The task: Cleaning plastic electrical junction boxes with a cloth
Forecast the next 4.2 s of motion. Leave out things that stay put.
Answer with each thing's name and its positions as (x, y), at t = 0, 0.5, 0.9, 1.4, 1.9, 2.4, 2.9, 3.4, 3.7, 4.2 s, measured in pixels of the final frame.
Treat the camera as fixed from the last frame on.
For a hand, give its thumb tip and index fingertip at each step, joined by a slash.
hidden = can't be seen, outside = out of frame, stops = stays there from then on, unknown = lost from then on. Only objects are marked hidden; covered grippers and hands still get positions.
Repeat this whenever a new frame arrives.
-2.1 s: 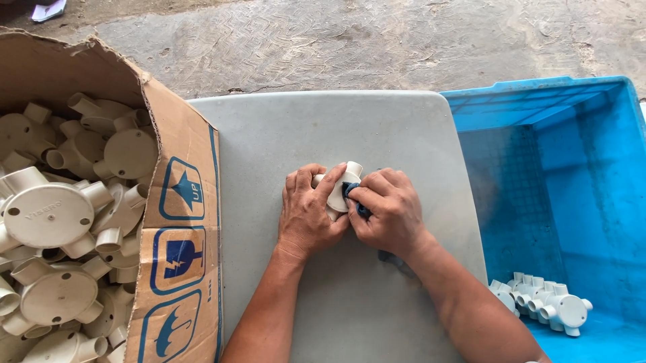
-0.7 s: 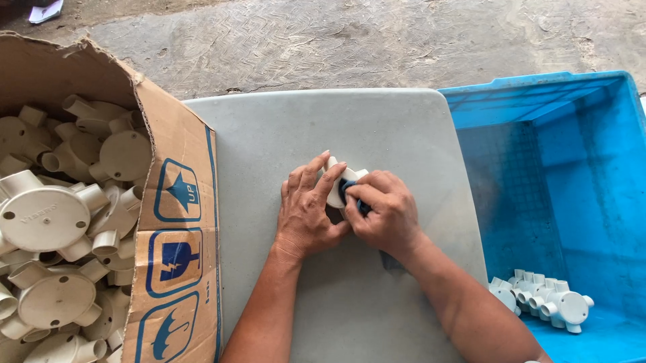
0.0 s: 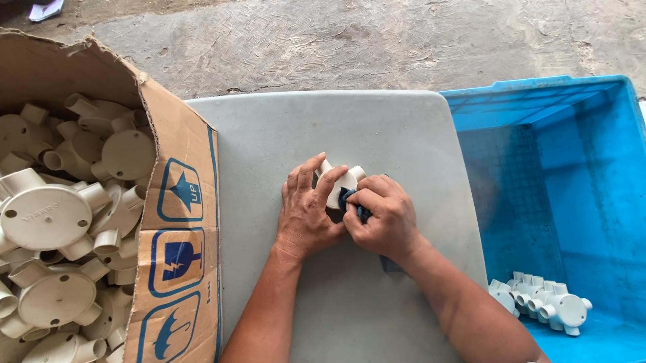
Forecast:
dark blue cloth: (351, 204) (352, 202) (355, 193) (352, 198) (346, 202) (343, 202) (352, 189) (353, 192) (352, 204) (353, 201)
right hand: (349, 203)/(350, 205) (344, 200)/(348, 204) (350, 191)/(353, 193) (344, 197)/(348, 199) (342, 203)/(344, 203) (338, 208)/(339, 205) (349, 192)/(351, 190) (349, 194)/(351, 193) (346, 206)/(351, 206) (345, 202)/(348, 203)

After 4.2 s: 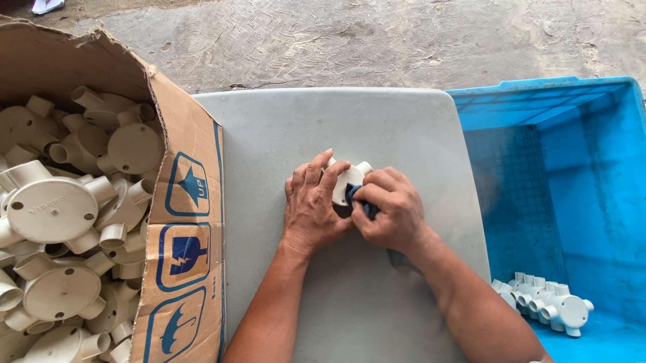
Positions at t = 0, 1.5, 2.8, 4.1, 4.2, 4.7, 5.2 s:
dark blue cloth: (359, 200) (361, 189) (363, 183) (355, 199) (356, 196) (360, 186) (355, 190)
right hand: (352, 201)/(355, 201) (358, 188)/(355, 182) (364, 184)/(362, 179) (350, 197)/(350, 196) (352, 194)/(353, 193) (358, 185)/(358, 182) (352, 193)/(352, 190)

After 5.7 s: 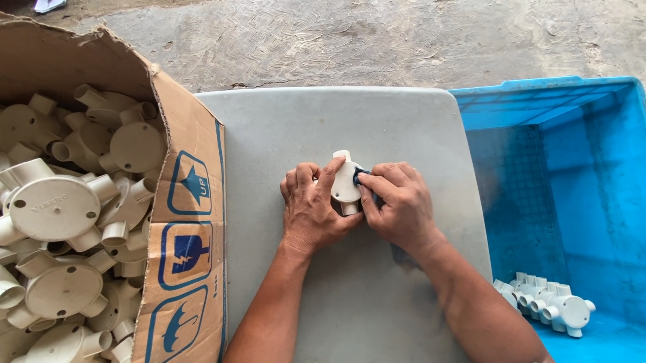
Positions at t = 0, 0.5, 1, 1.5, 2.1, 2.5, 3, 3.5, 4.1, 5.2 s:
dark blue cloth: (361, 179) (360, 187) (355, 189) (361, 178) (357, 190) (362, 176) (349, 197) (359, 184) (359, 182) (364, 176)
left hand: (367, 216)/(341, 162) (361, 218)/(344, 163) (363, 211)/(345, 164) (362, 220)/(349, 161) (360, 207)/(347, 162) (355, 219)/(343, 158) (351, 214)/(346, 160) (358, 222)/(348, 164) stops
right hand: (361, 184)/(359, 180) (358, 189)/(356, 184) (352, 194)/(352, 190) (361, 182)/(361, 179) (355, 194)/(354, 193) (364, 181)/(361, 178) (347, 202)/(346, 199) (359, 185)/(358, 182) (358, 187)/(356, 182) (365, 181)/(363, 178)

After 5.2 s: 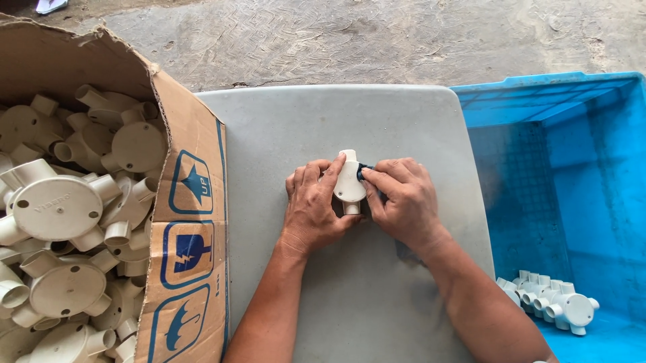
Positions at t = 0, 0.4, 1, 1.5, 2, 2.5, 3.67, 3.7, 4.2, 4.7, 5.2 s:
dark blue cloth: (363, 174) (352, 194) (356, 182) (360, 178) (356, 189) (360, 181) (354, 192) (354, 192) (361, 182) (364, 179) (352, 194)
left hand: (360, 218)/(343, 156) (355, 211)/(341, 160) (365, 213)/(339, 162) (362, 219)/(347, 159) (356, 209)/(346, 159) (362, 216)/(342, 157) (355, 208)/(340, 163) (355, 208)/(340, 164) (362, 208)/(337, 170) (362, 216)/(343, 159) (359, 206)/(336, 159)
right hand: (365, 179)/(363, 176) (348, 199)/(348, 196) (353, 189)/(353, 183) (361, 183)/(360, 181) (352, 196)/(353, 192) (357, 187)/(357, 185) (351, 201)/(351, 196) (353, 201)/(352, 196) (359, 190)/(361, 188) (363, 184)/(365, 181) (350, 197)/(349, 197)

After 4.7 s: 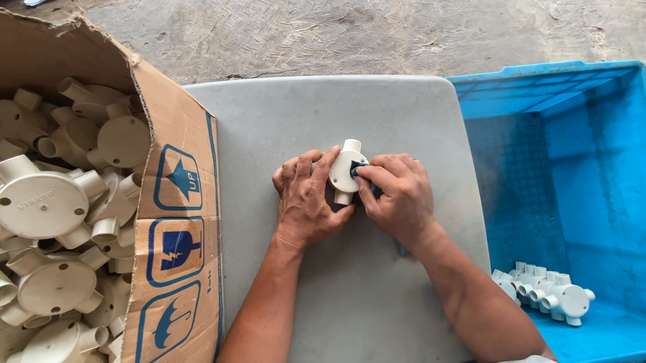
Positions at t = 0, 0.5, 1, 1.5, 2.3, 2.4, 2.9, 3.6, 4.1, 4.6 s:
white plastic junction box: (348, 171) (344, 170) (340, 162) (336, 165) (337, 165) (338, 165) (339, 174) stops
dark blue cloth: (359, 171) (346, 187) (353, 172) (349, 168) (352, 170) (354, 169) (357, 163) (352, 179) (354, 180) (358, 178)
left hand: (358, 209)/(338, 151) (355, 199)/(331, 151) (362, 194)/(323, 147) (346, 184)/(323, 156) (313, 166)/(321, 150) (314, 170)/(320, 155) (337, 211)/(333, 150) (363, 212)/(339, 157) (360, 212)/(337, 154) (362, 205)/(332, 154)
right hand: (358, 177)/(360, 174) (344, 190)/(344, 191) (352, 177)/(349, 173) (350, 191)/(351, 173) (353, 174)/(350, 166) (355, 171)/(354, 164) (360, 168)/(357, 163) (350, 188)/(350, 189) (352, 185)/(355, 185) (356, 181)/(359, 182)

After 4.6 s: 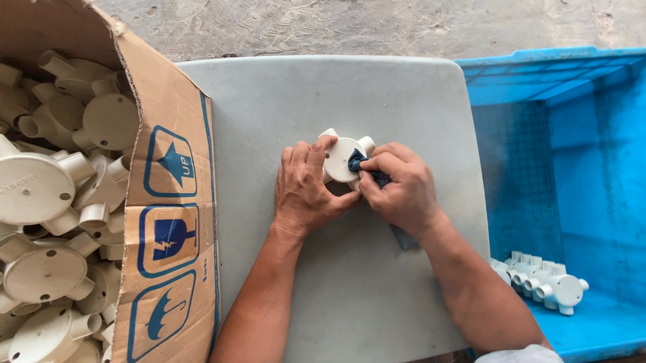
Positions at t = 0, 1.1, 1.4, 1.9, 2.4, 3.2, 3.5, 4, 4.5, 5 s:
right hand: (360, 168)/(363, 169) (364, 168)/(366, 172) (361, 174)/(360, 165) (360, 168)/(364, 171) (366, 163)/(370, 164) (353, 171)/(362, 174) (352, 174)/(362, 177) (359, 166)/(366, 171) (357, 175)/(364, 179) (350, 180)/(355, 181)

